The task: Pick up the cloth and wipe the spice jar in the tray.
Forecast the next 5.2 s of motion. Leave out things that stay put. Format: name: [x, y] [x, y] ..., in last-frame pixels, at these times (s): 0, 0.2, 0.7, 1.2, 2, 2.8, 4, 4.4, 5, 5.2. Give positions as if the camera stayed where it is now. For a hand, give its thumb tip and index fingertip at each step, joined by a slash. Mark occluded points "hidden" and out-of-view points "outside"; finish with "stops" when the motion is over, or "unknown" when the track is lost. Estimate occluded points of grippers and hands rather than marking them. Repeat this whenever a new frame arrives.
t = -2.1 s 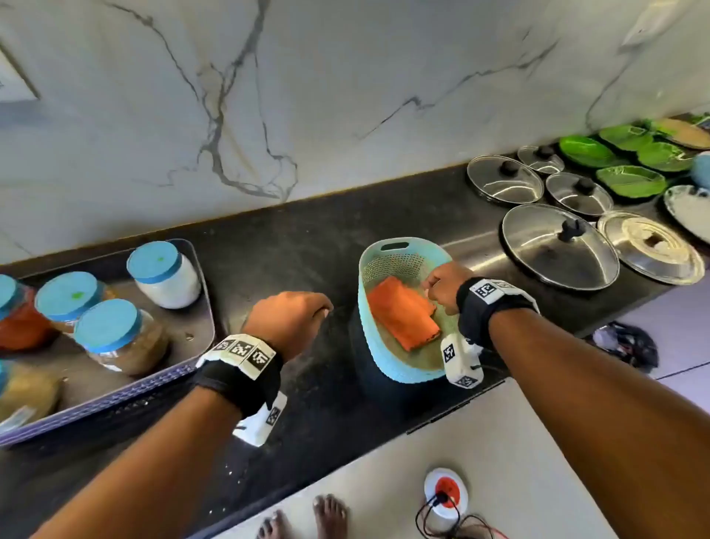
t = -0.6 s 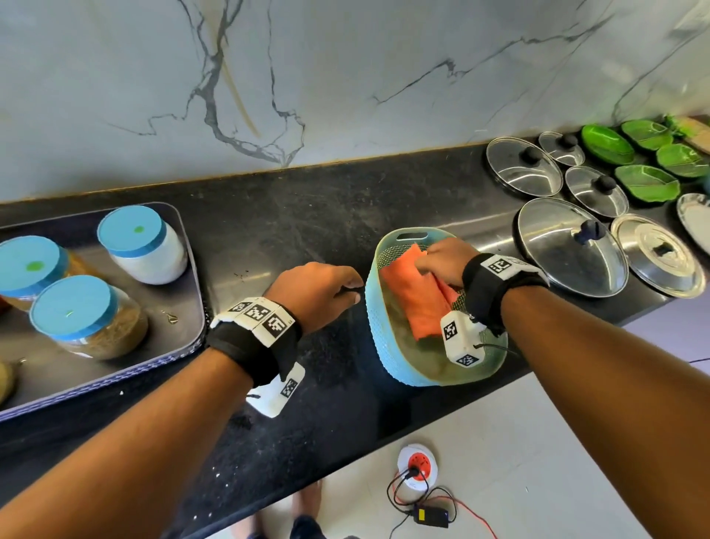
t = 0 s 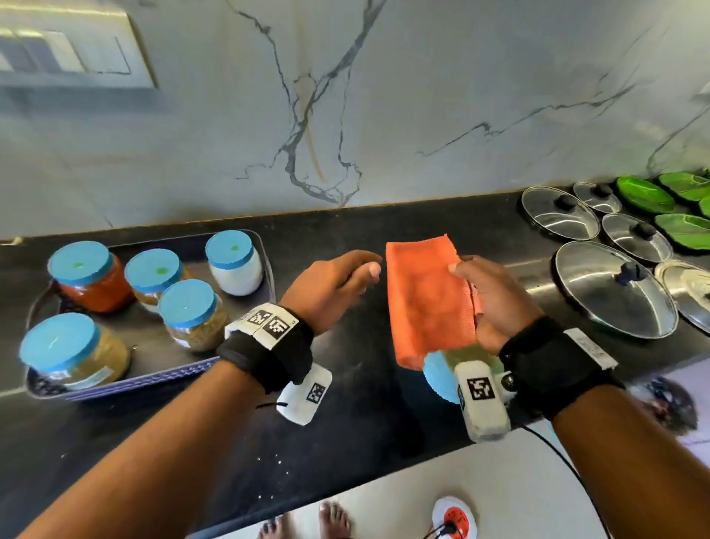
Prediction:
orange cloth: [428, 300] [348, 330] [228, 375] [236, 315] [263, 289] [232, 243] [219, 325] [210, 315] [208, 297] [163, 293]
blue-lidded garam masala jar: [194, 316] [194, 316] [194, 316] [193, 314] [218, 311] [200, 303] [203, 307] [195, 297] [202, 306] [194, 298]
left hand: [377, 264]/[382, 266] [312, 292]/[312, 298] [192, 326]/[192, 325] [192, 332]/[163, 294] [235, 327]/[200, 292] [220, 328]/[173, 274] [230, 352]/[178, 272] [218, 338]/[171, 268] [227, 337]/[178, 265] [218, 333]/[173, 259]
right hand: [447, 267]/[445, 271] [366, 300]/[361, 299] [236, 347]/[239, 329] [256, 295]/[251, 287] [269, 285]/[274, 270] [245, 259]/[226, 239] [255, 342]/[214, 307] [236, 347]/[195, 310] [248, 313]/[221, 278] [196, 319]/[173, 280]

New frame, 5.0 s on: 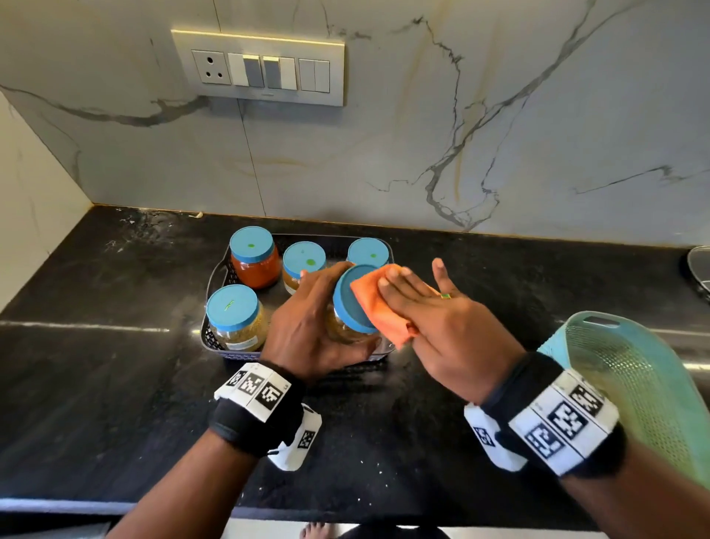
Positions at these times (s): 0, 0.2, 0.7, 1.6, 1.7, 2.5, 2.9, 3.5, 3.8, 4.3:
orange cloth: [383, 304] [352, 293] [361, 298] [372, 296] [377, 297] [371, 283] [368, 267] [364, 290] [395, 253] [410, 253]
blue-lidded garam masala jar: [355, 307] [350, 298] [339, 275] [340, 277] [340, 279] [336, 257] [327, 247] [337, 237] [352, 247] [359, 248]
left hand: [380, 343]/[350, 267] [378, 338]/[348, 260] [370, 332]/[338, 256] [355, 280]/[335, 237] [355, 282]/[333, 237] [348, 255]/[331, 219] [336, 232]/[321, 210] [353, 226]/[328, 212] [351, 227]/[347, 214] [350, 212]/[336, 204]
right hand: [412, 327]/[387, 287] [373, 322]/[350, 281] [380, 328]/[344, 289] [387, 317]/[366, 272] [393, 313]/[374, 267] [382, 306]/[374, 255] [379, 289]/[371, 238] [373, 301]/[354, 267] [399, 260]/[404, 215] [408, 253]/[415, 219]

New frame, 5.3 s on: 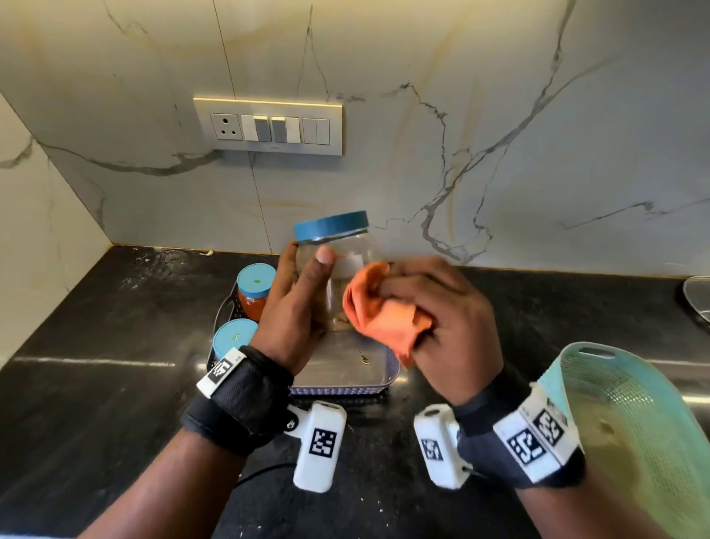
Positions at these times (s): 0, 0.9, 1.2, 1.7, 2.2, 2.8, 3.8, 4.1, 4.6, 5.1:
orange cloth: [384, 315] [367, 343] [410, 285] [415, 281] [372, 360] [378, 360] [419, 298] [403, 351] [427, 329] [428, 370]
blue-lidded garam masala jar: [337, 271] [357, 279] [352, 293] [364, 301] [353, 286] [347, 298] [373, 313] [350, 298] [364, 296] [390, 284]
left hand: [335, 254]/[329, 245] [338, 255]/[343, 248] [361, 275]/[348, 250] [362, 276]/[350, 253] [335, 269]/[335, 247] [350, 271]/[337, 249] [379, 297]/[362, 262] [355, 274]/[346, 262] [361, 269]/[362, 266] [381, 266]/[379, 253]
right hand: [386, 306]/[384, 289] [382, 340]/[368, 319] [392, 279]/[398, 254] [398, 274]/[403, 251] [387, 357]/[366, 334] [380, 359]/[374, 335] [396, 301]/[408, 267] [380, 351]/[392, 324] [392, 327]/[412, 297] [419, 356]/[424, 340]

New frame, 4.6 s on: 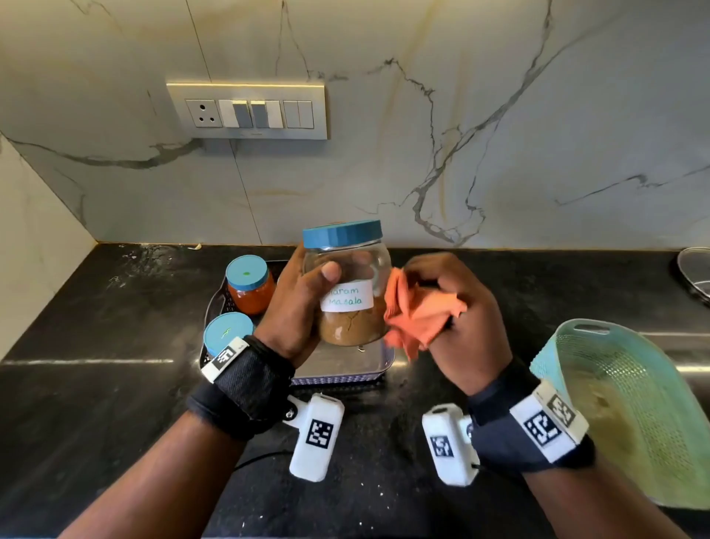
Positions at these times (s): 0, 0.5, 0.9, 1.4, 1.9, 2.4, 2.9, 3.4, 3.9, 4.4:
orange cloth: [417, 313] [420, 355] [551, 349] [592, 363] [579, 350] [501, 330] [507, 332] [518, 334] [483, 325] [351, 312]
blue-lidded garam masala jar: [348, 283] [376, 269] [445, 279] [471, 293] [463, 286] stops
blue-lidded salt jar: hidden hidden [362, 276] [362, 276] [362, 276] [362, 276] [361, 285] [363, 285] [359, 271] [331, 323]
left hand: [345, 255]/[350, 252] [368, 251]/[367, 238] [442, 289]/[432, 236] [460, 316]/[471, 272] [458, 305]/[472, 256] [342, 280]/[337, 247] [371, 306]/[328, 265] [374, 302]/[345, 268] [372, 297]/[344, 246] [369, 355]/[337, 278]
right hand: [381, 313]/[401, 282] [410, 341]/[415, 325] [543, 334]/[553, 320] [579, 356]/[596, 339] [568, 339]/[580, 325] [494, 317]/[506, 301] [499, 324]/[515, 304] [509, 326]/[525, 307] [477, 308]/[489, 290] [368, 307]/[348, 286]

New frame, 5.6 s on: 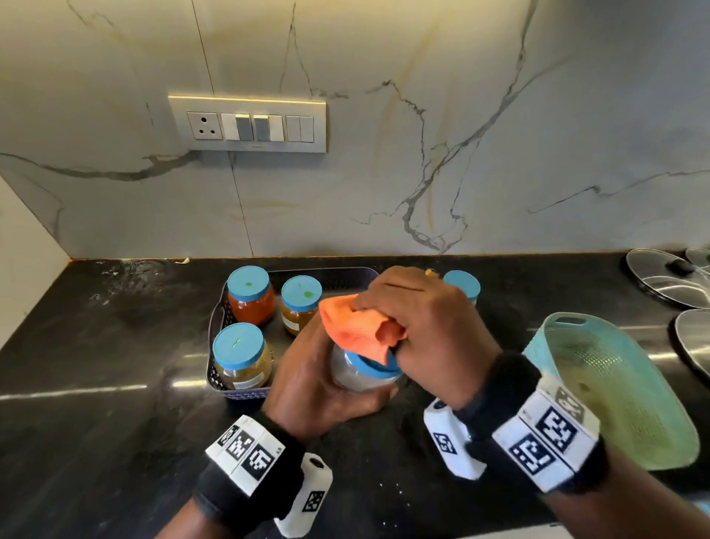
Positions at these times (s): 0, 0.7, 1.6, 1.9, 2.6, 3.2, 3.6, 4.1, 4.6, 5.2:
orange cloth: [361, 327] [387, 328] [362, 319] [400, 328] [369, 305] [371, 293] [360, 314] [347, 257] [353, 296] [383, 265]
blue-lidded salt jar: [364, 362] [356, 350] [349, 353] [340, 319] [325, 248] [326, 245] [314, 235] [311, 242] [312, 244] [324, 254]
left hand: [394, 391]/[369, 309] [383, 390]/[358, 299] [373, 386]/[351, 299] [362, 359]/[340, 281] [327, 238]/[323, 218] [324, 240]/[325, 213] [304, 222]/[302, 208] [304, 224]/[312, 222] [303, 226]/[310, 224] [314, 239]/[333, 225]
right hand: [389, 326]/[358, 308] [412, 330]/[383, 311] [372, 325]/[355, 300] [396, 332]/[381, 305] [359, 304]/[358, 286] [353, 294]/[360, 269] [346, 319]/[347, 299] [354, 277]/[342, 226] [341, 294]/[342, 270] [359, 261]/[364, 246]

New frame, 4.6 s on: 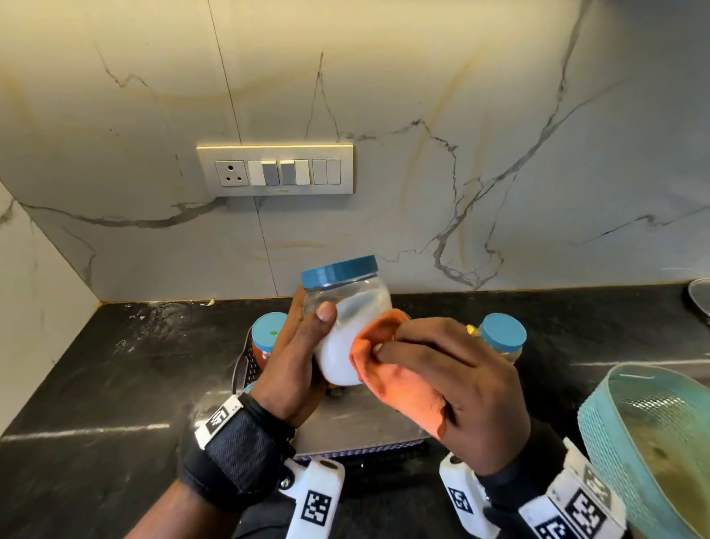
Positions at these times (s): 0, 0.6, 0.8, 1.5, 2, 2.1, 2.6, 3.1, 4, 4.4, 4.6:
orange cloth: [395, 376] [429, 340] [431, 350] [473, 376] [511, 428] [516, 439] [535, 343] [567, 345] [540, 433] [580, 438] [585, 341]
blue-lidded salt jar: [347, 320] [360, 335] [354, 323] [401, 339] [420, 344] [422, 350] [458, 357] [469, 350] [445, 338] [480, 368] [508, 372]
left hand: [337, 298]/[340, 280] [351, 318]/[366, 283] [340, 310]/[369, 284] [414, 324]/[392, 291] [433, 339]/[409, 293] [431, 340]/[411, 295] [484, 347]/[436, 306] [495, 342]/[448, 294] [465, 344]/[425, 292] [476, 360]/[472, 308] [508, 364]/[494, 310]
right hand: [380, 374]/[380, 343] [401, 335]/[406, 316] [403, 351]/[407, 330] [445, 368]/[449, 348] [477, 418]/[485, 395] [482, 432]/[487, 406] [511, 340]/[506, 308] [539, 342]/[537, 317] [511, 424]/[505, 398] [542, 414]/[551, 396] [547, 325]/[549, 308]

